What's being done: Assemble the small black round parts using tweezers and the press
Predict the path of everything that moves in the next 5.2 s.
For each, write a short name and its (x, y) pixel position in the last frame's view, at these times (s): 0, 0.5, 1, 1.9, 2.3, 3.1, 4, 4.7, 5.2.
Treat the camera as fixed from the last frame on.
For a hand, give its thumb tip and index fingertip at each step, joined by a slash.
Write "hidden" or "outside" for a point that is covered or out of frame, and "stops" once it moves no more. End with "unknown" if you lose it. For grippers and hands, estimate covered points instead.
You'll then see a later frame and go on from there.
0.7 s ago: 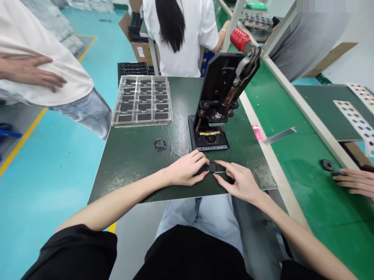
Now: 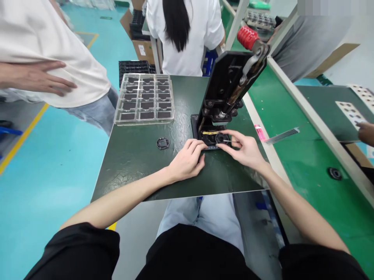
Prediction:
small black round part: (222, 138) (213, 138) (213, 136) (213, 137) (212, 138) (218, 173) (217, 170) stops
metal tweezers: (231, 142) (222, 136) (221, 132) (224, 131) (223, 133) (246, 150) (227, 130) (227, 131) (240, 154)
left hand: (205, 156)/(209, 150) (204, 157)/(209, 150) (203, 156)/(209, 150) (203, 155)/(207, 150) (202, 154)/(207, 142) (212, 175)/(218, 167) (208, 183)/(220, 175) (208, 183)/(220, 175) (217, 178)/(217, 158)
right hand: (219, 146)/(220, 136) (213, 142)/(211, 132) (211, 139)/(211, 134) (214, 131)/(218, 133) (212, 135)/(222, 137) (236, 149)/(230, 152) (219, 130)/(216, 137) (216, 131)/(215, 137) (230, 155)/(229, 159)

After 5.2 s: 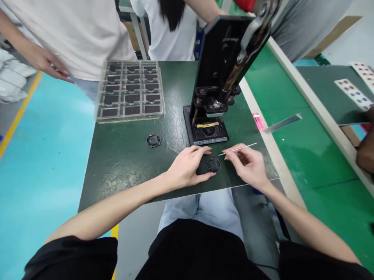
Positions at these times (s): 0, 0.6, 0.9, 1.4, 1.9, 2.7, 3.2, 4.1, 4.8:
metal tweezers: (238, 149) (229, 156) (228, 156) (224, 156) (226, 157) (227, 153) (226, 157) (256, 163) (230, 153)
right hand: (228, 150)/(226, 154) (219, 159)/(216, 160) (218, 159)/(215, 162) (217, 157)/(214, 161) (217, 159)/(215, 162) (217, 157)/(217, 160) (216, 159)/(215, 162) (245, 156)/(235, 150) (217, 156)/(215, 159)

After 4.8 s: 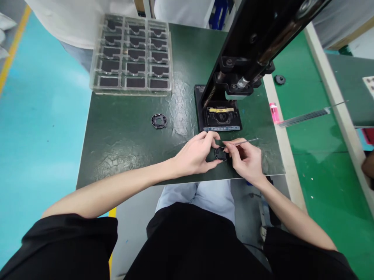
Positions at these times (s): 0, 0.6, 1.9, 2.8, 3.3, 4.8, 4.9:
small black round part: (221, 154) (220, 154) (222, 154) (222, 154) (222, 152) (224, 113) (224, 114)
small black round part: (280, 79) (280, 79) (280, 79) (280, 79) (280, 79) (267, 161) (257, 162)
metal tweezers: (242, 142) (237, 145) (242, 148) (236, 149) (229, 144) (276, 164) (263, 163)
left hand: (220, 161)/(220, 143) (219, 160)/(220, 148) (220, 161)/(218, 148) (221, 161)/(219, 147) (218, 158)/(217, 147) (221, 120)/(215, 102) (223, 120)/(216, 102)
right hand: (227, 145)/(224, 148) (228, 146)/(223, 148) (253, 150)/(242, 140) (238, 149)/(236, 138) (227, 145)/(227, 151) (271, 161)/(265, 163) (258, 162)/(252, 163)

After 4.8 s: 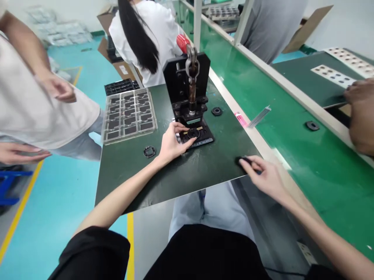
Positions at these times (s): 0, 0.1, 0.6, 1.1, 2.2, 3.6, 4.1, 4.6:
small black round part: (192, 135) (193, 135) (194, 136) (194, 136) (194, 136) (236, 157) (234, 159) (268, 150)
small black round part: (241, 161) (233, 165) stops
metal tweezers: (250, 162) (240, 164) (264, 74) outside (243, 54) (246, 160) (245, 163) (277, 159)
red-handled press lever: (183, 43) (183, 43) (183, 43) (196, 1) (182, 45) stops
left hand: (193, 140)/(183, 130) (195, 139)/(184, 129) (192, 144)/(179, 133) (192, 145)/(178, 134) (191, 144)/(178, 137) unknown
right hand: (244, 160)/(244, 163) (233, 165)/(233, 166) (240, 82)/(236, 91) (181, 33)/(188, 34) (216, 54)/(217, 83) (234, 159)/(238, 155) (232, 162)/(234, 156) (264, 154)/(267, 148)

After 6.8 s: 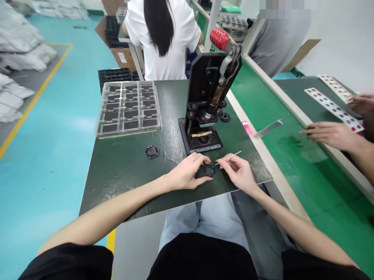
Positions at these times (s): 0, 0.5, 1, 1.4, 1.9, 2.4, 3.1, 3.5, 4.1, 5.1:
metal tweezers: (229, 158) (230, 158) (227, 163) (221, 165) (215, 166) (224, 157) (234, 158) (222, 164) (222, 165) (210, 166)
left hand: (211, 180)/(209, 165) (214, 187)/(216, 164) (211, 178)/(208, 158) (212, 179)/(207, 159) (212, 177)/(206, 160) (212, 179)/(205, 162) (212, 178)/(206, 163) (213, 178)/(207, 163) (212, 178)/(206, 163) (210, 176)/(205, 163)
right hand: (220, 162)/(220, 166) (221, 162)/(221, 168) (216, 165)/(216, 169) (213, 167)/(212, 170) (211, 167)/(212, 175) (231, 159)/(220, 152) (228, 160)/(227, 160) (219, 165)/(220, 164) (219, 166)/(219, 164) (208, 166)/(212, 173)

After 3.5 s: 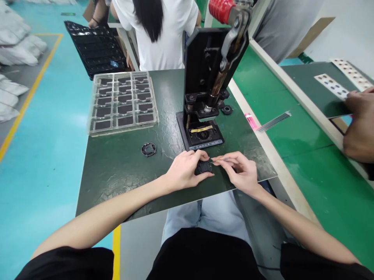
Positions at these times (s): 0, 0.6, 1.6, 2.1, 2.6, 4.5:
small black round part: (205, 167) (205, 167) (202, 168) (203, 166) (200, 164) (202, 136)
metal tweezers: (223, 161) (223, 163) (210, 164) (248, 164) (214, 163) hidden
red-handled press lever: (223, 9) (223, 9) (223, 9) (223, 9) (223, 9) outside
left hand: (213, 176)/(207, 160) (213, 176)/(207, 160) (210, 173)/(205, 160) (216, 178)/(204, 157) (193, 147)/(191, 146) (194, 153)/(195, 152)
right hand: (220, 162)/(221, 161) (220, 163)/(220, 162) (209, 164)/(213, 171) (240, 158)/(233, 152) (198, 174)/(203, 160) outside

